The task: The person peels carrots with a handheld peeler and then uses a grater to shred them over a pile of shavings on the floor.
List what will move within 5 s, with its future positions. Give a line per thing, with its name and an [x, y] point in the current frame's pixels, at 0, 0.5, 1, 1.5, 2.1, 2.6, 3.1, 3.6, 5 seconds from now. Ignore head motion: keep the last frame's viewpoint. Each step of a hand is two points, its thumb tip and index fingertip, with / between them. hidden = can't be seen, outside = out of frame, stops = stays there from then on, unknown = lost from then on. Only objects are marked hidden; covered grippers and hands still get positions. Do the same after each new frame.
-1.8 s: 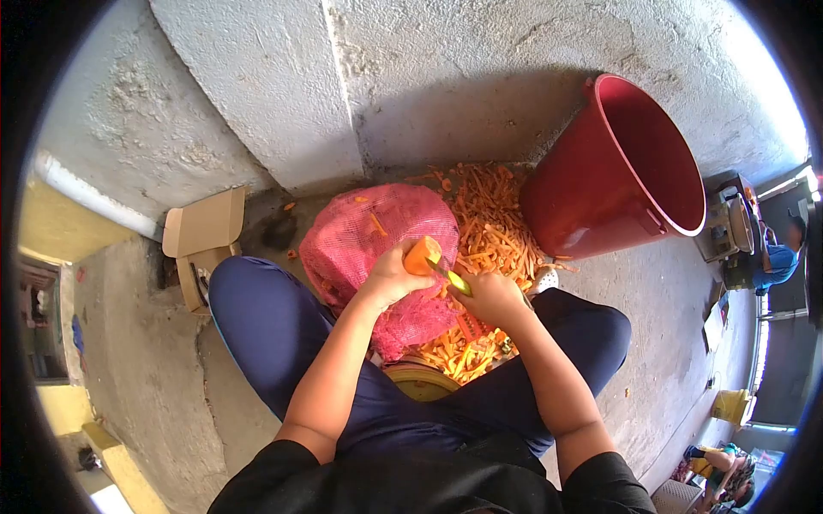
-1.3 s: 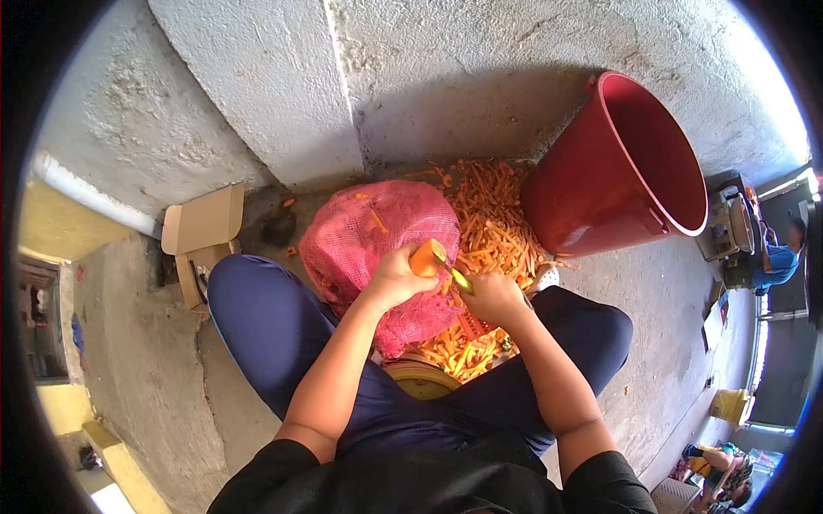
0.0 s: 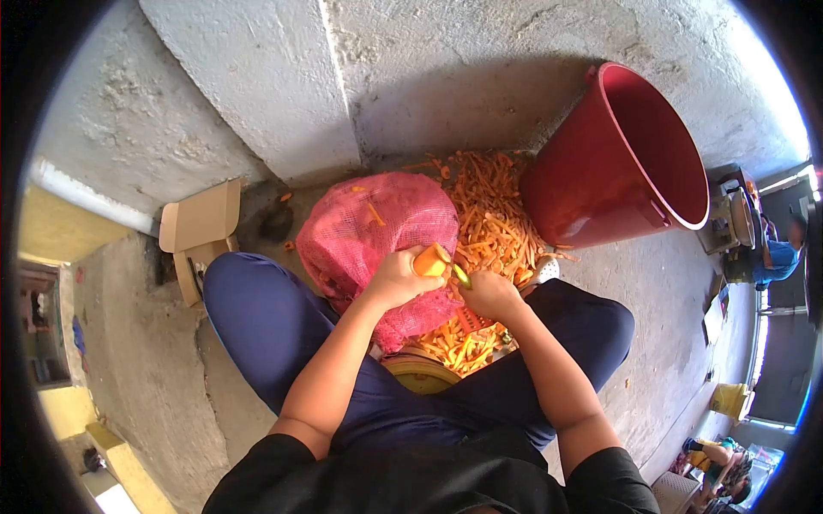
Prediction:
orange carrot: [432, 262] [451, 273] [428, 253] [430, 264] [428, 274] [442, 271] [431, 265] [422, 255] [432, 263]
yellow-handled knife: [459, 272] [463, 268] [467, 263] [452, 276] [450, 277] [464, 258] [487, 241] [455, 276] [455, 281]
orange plastic peeler-grater: [471, 319] [471, 312] [472, 305] [471, 321] [462, 321] [475, 301] [481, 292] [475, 324] [469, 325]
left hand: [441, 282]/[429, 267] [460, 296]/[458, 261] [444, 271]/[436, 243] [431, 286]/[425, 266] [426, 295]/[425, 271] [455, 287]/[454, 256] [438, 284]/[430, 258] [431, 271]/[419, 249] [431, 278]/[429, 251]
right hand: [462, 290]/[473, 290] [449, 293]/[449, 290] [463, 275]/[476, 279] [464, 290]/[475, 290] [456, 293]/[465, 294] [449, 271]/[443, 284] [458, 264]/[448, 253] [462, 297]/[469, 294] [460, 299]/[470, 298]

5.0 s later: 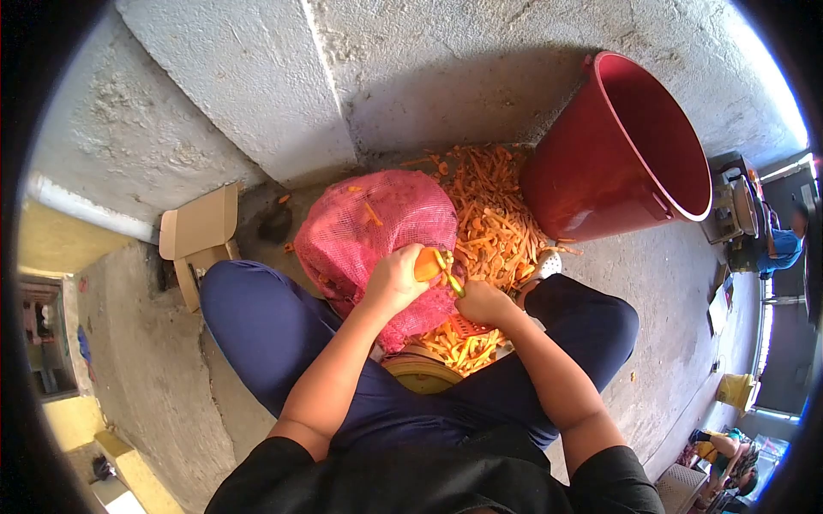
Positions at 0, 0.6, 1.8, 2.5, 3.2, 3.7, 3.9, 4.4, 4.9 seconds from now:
orange carrot: [428, 263] [432, 268] [686, 105] hidden hidden hidden hidden hidden hidden
yellow-handled knife: [453, 280] [455, 276] [482, 240] [484, 257] [477, 252] [551, 211] [550, 200] [553, 182] [542, 188]
orange plastic peeler-grater: [468, 325] [466, 317] [477, 279] [450, 283] [445, 271] [512, 232] [516, 220] [518, 204] [510, 207]
left hand: [428, 279]/[424, 252] [430, 283]/[426, 255] [597, 166]/[586, 136] [457, 309]/[451, 304] [434, 284]/[425, 283] [402, 254]/[403, 254] [398, 249]/[402, 240] [384, 245]/[375, 238] [407, 244]/[402, 238]
right hand: [458, 299]/[469, 298] [463, 293]/[468, 292] [468, 246]/[469, 271] [463, 253]/[456, 265] [464, 259]/[454, 268] [521, 214]/[517, 210] [519, 203]/[514, 197] [520, 186]/[513, 185] [510, 191]/[506, 196]

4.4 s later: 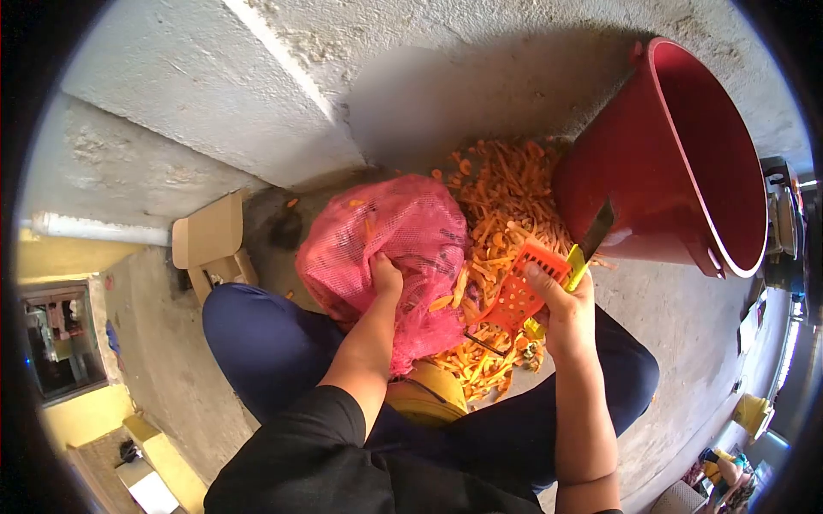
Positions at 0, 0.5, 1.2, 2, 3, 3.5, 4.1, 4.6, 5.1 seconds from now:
orange carrot: hidden hidden hidden hidden hidden [411, 354] [383, 386] [423, 397] [414, 397]
yellow-handled knife: [579, 260] [564, 261] [556, 265] [550, 268] [553, 252] [563, 250] [493, 316] [518, 337] [521, 393]
orange plastic peeler-grater: [525, 288] [514, 288] [509, 289] [506, 286] [504, 275] [513, 290] [468, 347] [475, 366] [455, 399]
left hand: [392, 262]/[383, 253] [417, 262]/[412, 255] [407, 262]/[402, 257] [413, 222]/[406, 223] [414, 276]/[405, 276] [395, 389]/[422, 334] [352, 362]/[380, 357] [410, 387]/[443, 392] [405, 377]/[440, 383]
right hand: [530, 265]/[523, 254] [517, 266]/[512, 266] [509, 271]/[508, 267] [506, 270]/[507, 268] [508, 254]/[503, 243] [524, 251]/[515, 247] [467, 317]/[447, 317] [487, 337]/[478, 336] [467, 388]/[469, 373]

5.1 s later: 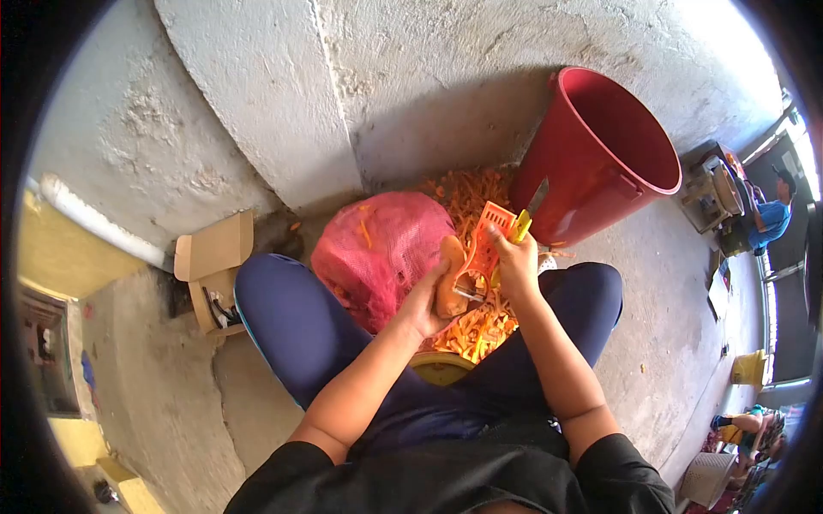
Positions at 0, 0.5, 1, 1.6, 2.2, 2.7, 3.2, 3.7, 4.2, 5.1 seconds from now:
orange carrot: [450, 279] [452, 303] [452, 287] [455, 292] [449, 302] [447, 281] [450, 300] [446, 300] [455, 287] [447, 301]
yellow-handled knife: [523, 222] [490, 241] [518, 213] [521, 206] [484, 239] [537, 205] [494, 232] [491, 242] [554, 192] [491, 247]
orange plastic peeler-grater: [485, 247] [460, 263] [483, 231] [497, 214] [456, 258] [502, 214] [466, 246] [459, 258] [524, 203] [460, 261]
left hand: [443, 257]/[468, 262] [441, 260]/[465, 261] [446, 256]/[468, 264] [447, 265]/[474, 280] [438, 256]/[463, 260] [437, 259]/[460, 265] [446, 268]/[465, 274] [443, 261]/[463, 265] [444, 267]/[465, 274] [438, 260]/[462, 260]
right hand: [491, 225]/[489, 224] [460, 242]/[469, 235] [486, 215]/[491, 213] [501, 200]/[509, 197] [454, 239]/[460, 233] [507, 202]/[511, 204] [469, 225]/[479, 221] [460, 240]/[462, 236] [531, 186]/[535, 190] [462, 245]/[466, 238]

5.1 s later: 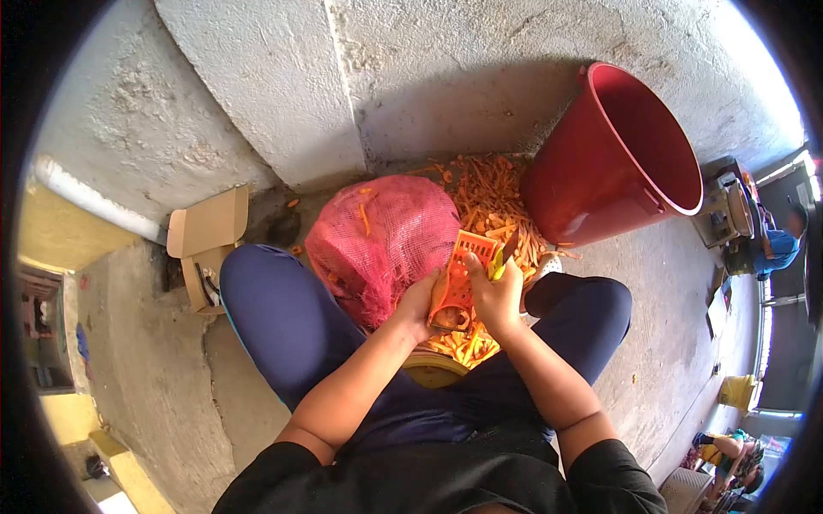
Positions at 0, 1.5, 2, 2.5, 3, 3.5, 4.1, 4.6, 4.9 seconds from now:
orange carrot: [445, 312] [448, 295] [458, 304] [440, 296] [444, 300] [442, 299] [444, 303] [445, 301] [442, 314]
yellow-handled knife: [499, 262] [545, 240] [539, 230] [520, 254] [505, 257] [547, 226] [498, 256] [556, 219] [499, 260]
orange plastic peeler-grater: [463, 274] [504, 248] [503, 235] [476, 266] [470, 268] [506, 235] [466, 268] [518, 226] [459, 273]
left hand: [439, 266]/[465, 268] [436, 268]/[463, 276] [448, 276]/[473, 288] [444, 268]/[468, 271] [442, 265]/[468, 270] [435, 266]/[461, 274] [439, 265]/[464, 269] [440, 266]/[462, 278] [437, 266]/[462, 269]
right hand: [467, 257]/[472, 248] [512, 232]/[509, 231] [511, 220]/[519, 222] [483, 248]/[479, 243] [474, 250]/[483, 244] [516, 220]/[513, 224] [469, 248]/[482, 249] [527, 211]/[525, 214] [465, 253]/[468, 247]

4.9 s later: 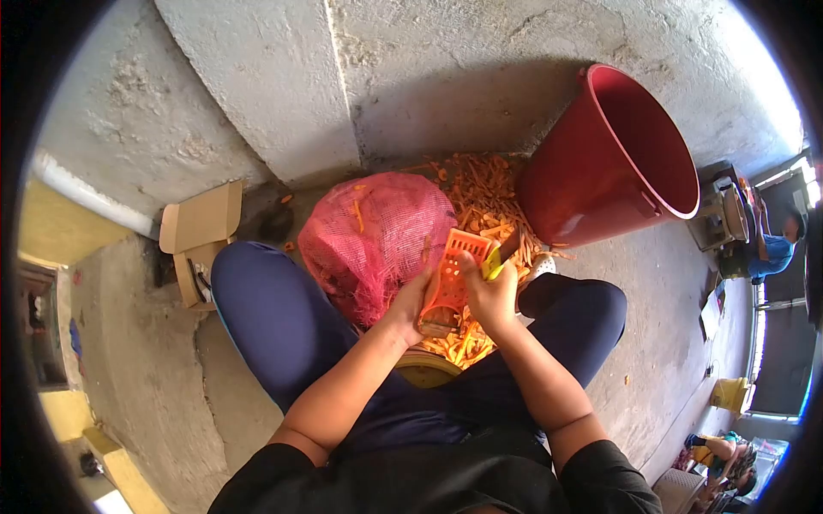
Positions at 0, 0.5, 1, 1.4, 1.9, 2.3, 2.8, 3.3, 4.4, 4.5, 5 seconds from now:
orange carrot: [436, 315] [444, 309] [439, 298] [438, 294] [434, 309] [439, 294] [436, 280] [436, 278] [456, 276] [456, 272] [438, 269]
yellow-handled knife: [495, 261] [530, 227] [549, 219] [526, 231] [489, 263] [516, 230] [514, 229] [471, 276] [490, 245] [493, 245] [469, 271]
orange plastic peeler-grater: [454, 274] [495, 232] [514, 229] [488, 247] [451, 276] [483, 240] [494, 248] [478, 307] [476, 305] [479, 302] [471, 306]
left hand: [432, 266]/[457, 269] [437, 278]/[463, 287] [455, 287]/[457, 276] [434, 267]/[454, 271] [432, 263]/[456, 266] [434, 268]/[459, 278] [452, 300]/[440, 264] [448, 299]/[444, 269] [453, 293]/[454, 264] [449, 291]/[447, 263] [436, 290]/[429, 263]
right hand: [461, 253]/[463, 248] [505, 216]/[512, 225] [523, 211]/[524, 216] [497, 227]/[496, 235] [462, 254]/[466, 251] [495, 220]/[501, 232] [496, 230]/[496, 231] [462, 287]/[474, 284] [471, 257]/[458, 255] [474, 255]/[462, 255] [464, 280]/[469, 282]

